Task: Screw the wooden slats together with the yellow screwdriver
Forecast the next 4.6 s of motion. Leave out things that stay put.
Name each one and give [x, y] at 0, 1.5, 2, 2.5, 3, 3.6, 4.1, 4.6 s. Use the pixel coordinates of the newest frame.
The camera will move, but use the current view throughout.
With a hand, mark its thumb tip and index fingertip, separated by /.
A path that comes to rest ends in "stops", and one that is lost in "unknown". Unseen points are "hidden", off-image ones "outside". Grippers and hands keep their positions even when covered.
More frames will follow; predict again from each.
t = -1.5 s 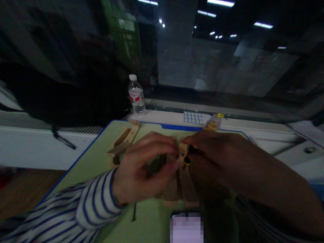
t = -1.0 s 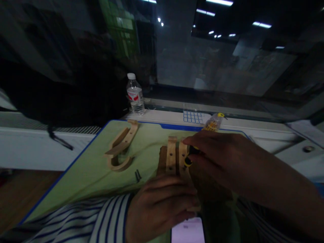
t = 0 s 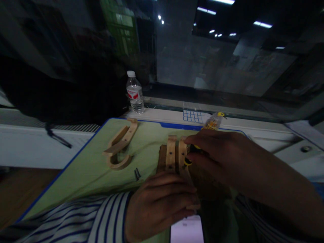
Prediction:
yellow and black screwdriver: [190, 156] [190, 154] [191, 151] [192, 148] [194, 149] stops
left hand: [195, 212]/[197, 201] [195, 230]/[201, 204] [190, 162]/[187, 160] [190, 162]/[187, 164] [191, 162]/[189, 161] [191, 163]/[191, 158] stops
right hand: [193, 153]/[185, 151] [195, 152]/[180, 147] [194, 156]/[186, 154] [192, 155]/[187, 151] [195, 157]/[185, 145] [199, 157]/[194, 156] [199, 157]/[191, 150] [194, 156]/[191, 148]

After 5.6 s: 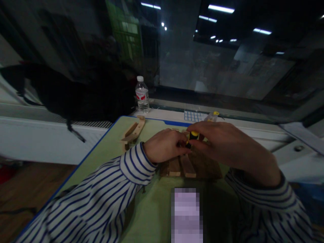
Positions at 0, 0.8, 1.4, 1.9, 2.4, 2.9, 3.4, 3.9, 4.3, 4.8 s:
right hand: [192, 142]/[186, 133] [192, 141]/[191, 140] [189, 140]/[189, 136] [189, 140]/[192, 138] [189, 140]/[192, 139] [189, 141]/[192, 138] [195, 139]/[186, 136] [193, 140]/[188, 138] [190, 140]/[188, 137] [189, 139]/[193, 138]

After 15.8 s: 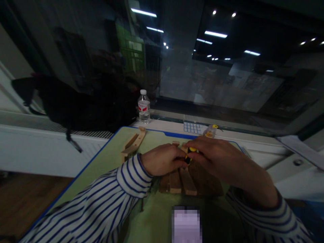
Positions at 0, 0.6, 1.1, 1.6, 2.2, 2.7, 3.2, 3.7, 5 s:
right hand: [190, 156]/[185, 153] [193, 156]/[183, 150] [190, 155]/[184, 154] [188, 157]/[185, 154] [194, 157]/[183, 146] [191, 156]/[185, 156] [188, 156]/[185, 153] [191, 156]/[184, 144] [188, 155]/[186, 153]

